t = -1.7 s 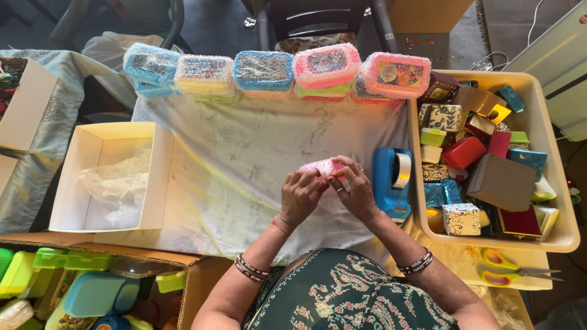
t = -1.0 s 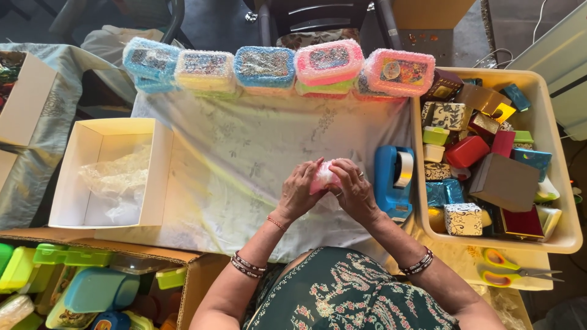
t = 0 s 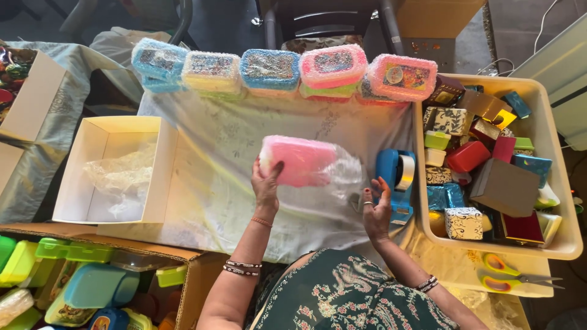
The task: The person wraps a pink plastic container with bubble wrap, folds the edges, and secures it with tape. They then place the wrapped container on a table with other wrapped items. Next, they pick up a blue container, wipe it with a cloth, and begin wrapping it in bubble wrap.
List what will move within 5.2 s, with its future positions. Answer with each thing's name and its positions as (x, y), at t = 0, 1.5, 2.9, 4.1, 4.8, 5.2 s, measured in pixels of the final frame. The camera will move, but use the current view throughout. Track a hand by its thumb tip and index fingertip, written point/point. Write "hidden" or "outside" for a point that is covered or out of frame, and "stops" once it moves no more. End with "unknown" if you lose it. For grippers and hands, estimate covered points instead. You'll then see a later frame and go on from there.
pink plastic container in bubble wrap: (301, 162) (322, 187) (316, 187) (318, 192) stops
left hand: (285, 164)/(266, 149) (324, 173)/(307, 153) (316, 195)/(288, 176) (316, 184)/(311, 175) (322, 199)/(327, 193) (316, 202)/(323, 194)
right hand: (364, 189)/(378, 175) (333, 198)/(335, 175) (334, 194)/(332, 169) (323, 200)/(322, 173) (338, 187)/(328, 172) (342, 192)/(330, 172)

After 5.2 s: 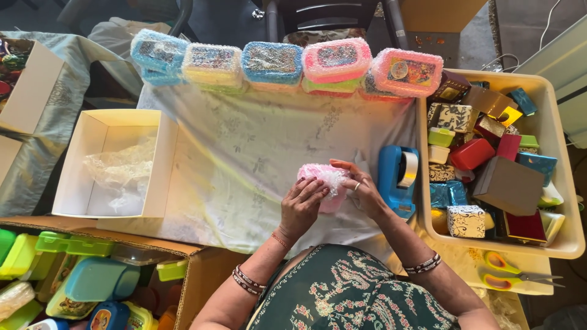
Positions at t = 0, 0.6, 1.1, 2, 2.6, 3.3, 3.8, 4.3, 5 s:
pink plastic container in bubble wrap: (324, 185) (325, 184) (326, 185) (324, 185) (320, 185) (320, 205) (322, 205) (318, 194) (300, 195)
left hand: (319, 195)/(326, 187) (319, 195)/(323, 187) (321, 193)/(327, 190) (332, 190)/(316, 154) (324, 191)/(318, 158) (315, 188)/(319, 171) (319, 189)/(316, 178) (315, 181)/(317, 172) (294, 179)/(301, 171)
right hand: (345, 186)/(333, 165) (335, 182)/(334, 170) (340, 176)/(334, 165) (333, 185)/(327, 166) (327, 184)/(331, 161) (332, 177)/(348, 161) (323, 189)/(345, 168) (336, 184)/(354, 162) (395, 187)/(402, 198)

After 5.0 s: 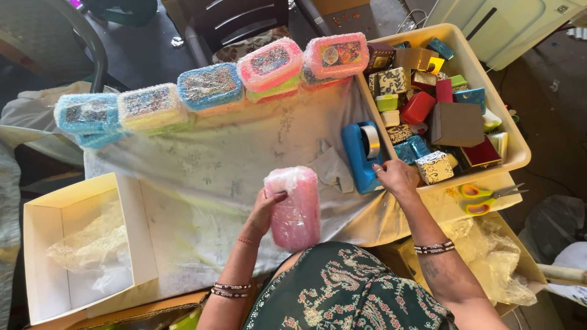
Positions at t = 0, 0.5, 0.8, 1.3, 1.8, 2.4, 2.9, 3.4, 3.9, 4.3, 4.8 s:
pink plastic container in bubble wrap: (293, 207) (296, 205) (297, 202) (296, 198) (298, 201) (297, 206) (300, 206) (301, 207) stops
strip of clear tape: hidden (379, 158) (386, 172) (386, 187) (387, 185) (388, 185) (387, 183) (387, 184) (387, 184) (390, 186) (366, 187)
left hand: (283, 194)/(286, 184) (289, 191)/(291, 182) (290, 189)/(293, 180) (287, 183)/(290, 174) (291, 184)/(292, 175) (298, 189)/(297, 176) (304, 190)/(302, 176) (306, 191)/(304, 176) (308, 189)/(306, 176) stops
right hand: (374, 168)/(383, 174) (385, 159)/(383, 162) (396, 179)/(394, 180) (391, 186)/(389, 196) (388, 187)/(388, 196) (388, 186)/(389, 197) (387, 185)/(389, 197) (388, 184)/(390, 196) (387, 183)/(389, 193) (387, 184)/(389, 194) (374, 181)/(370, 186)

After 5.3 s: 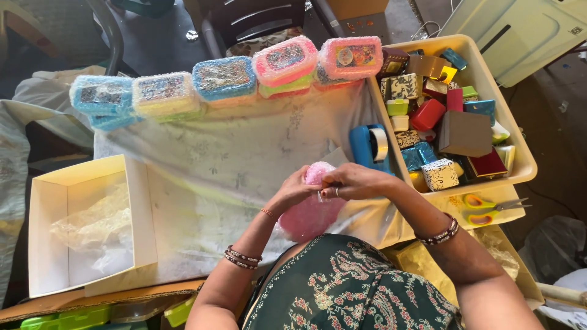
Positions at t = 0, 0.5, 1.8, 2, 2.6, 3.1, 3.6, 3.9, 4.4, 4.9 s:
pink plastic container in bubble wrap: (312, 206) (314, 203) (313, 203) (313, 202) (303, 192) (309, 172) (310, 161) (308, 160) (314, 166) (300, 177)
strip of clear tape: (320, 193) (324, 187) (327, 183) (329, 182) hidden hidden hidden hidden hidden hidden
left hand: (323, 187)/(319, 174) (324, 189)/(319, 171) (322, 196)/(319, 169) (321, 197)/(319, 171) (303, 178)/(299, 165) (279, 154)/(277, 151) (264, 159)/(280, 159) (276, 167)/(281, 153) (283, 180)/(283, 153) (279, 188)/(268, 178)
right hand: (324, 195)/(329, 195) (328, 190)/(334, 184) (332, 183)/(341, 173) (331, 183)/(343, 169) (340, 161)/(339, 158) (327, 177)/(324, 172) (325, 183)/(339, 150) (321, 199)/(329, 170) (347, 165)/(342, 158) (336, 180)/(338, 168)

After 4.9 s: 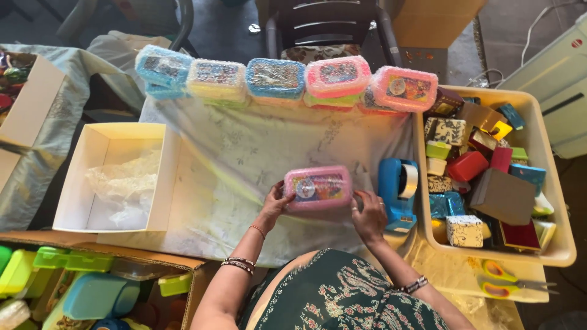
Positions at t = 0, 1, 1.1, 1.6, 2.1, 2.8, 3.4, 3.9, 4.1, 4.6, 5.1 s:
pink plastic container in bubble wrap: (317, 188) (323, 188) (321, 189) (305, 168) (223, 67) (220, 63) (212, 58) (214, 67) (216, 66) (215, 61) (215, 61)
left hand: (294, 192)/(286, 180) (299, 192)/(289, 180) (301, 194)/(289, 181) (284, 172)/(278, 161) (196, 76)/(188, 70) (231, 60)/(202, 41) (237, 83)/(222, 53) (229, 93)/(236, 76) (232, 93)/(239, 75) (277, 137)/(275, 122) (288, 176)/(285, 159)
right hand: (351, 201)/(357, 190) (360, 206)/(359, 194) (359, 207)/(358, 196) (361, 211)/(358, 199) (361, 217)/(358, 201) stops

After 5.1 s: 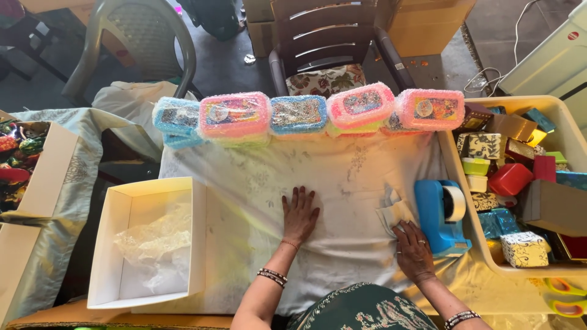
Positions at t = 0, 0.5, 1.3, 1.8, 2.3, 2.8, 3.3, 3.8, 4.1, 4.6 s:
left hand: (317, 210)/(311, 192) (330, 225)/(320, 202) (334, 233)/(325, 214) (335, 235)/(326, 218) (336, 238)/(327, 221) (335, 238)/(326, 222) (336, 240)/(326, 223) (336, 241)/(327, 224) (336, 241)/(326, 224) (336, 255)/(329, 233)
right hand: (401, 243)/(395, 228) (403, 241)/(394, 224) (468, 309)/(466, 304) (520, 262)/(543, 253) (488, 244)/(507, 238) (496, 242)/(505, 239) (501, 246)/(511, 243) (508, 256)/(498, 246) (511, 254)/(507, 248) (427, 273)/(422, 264)

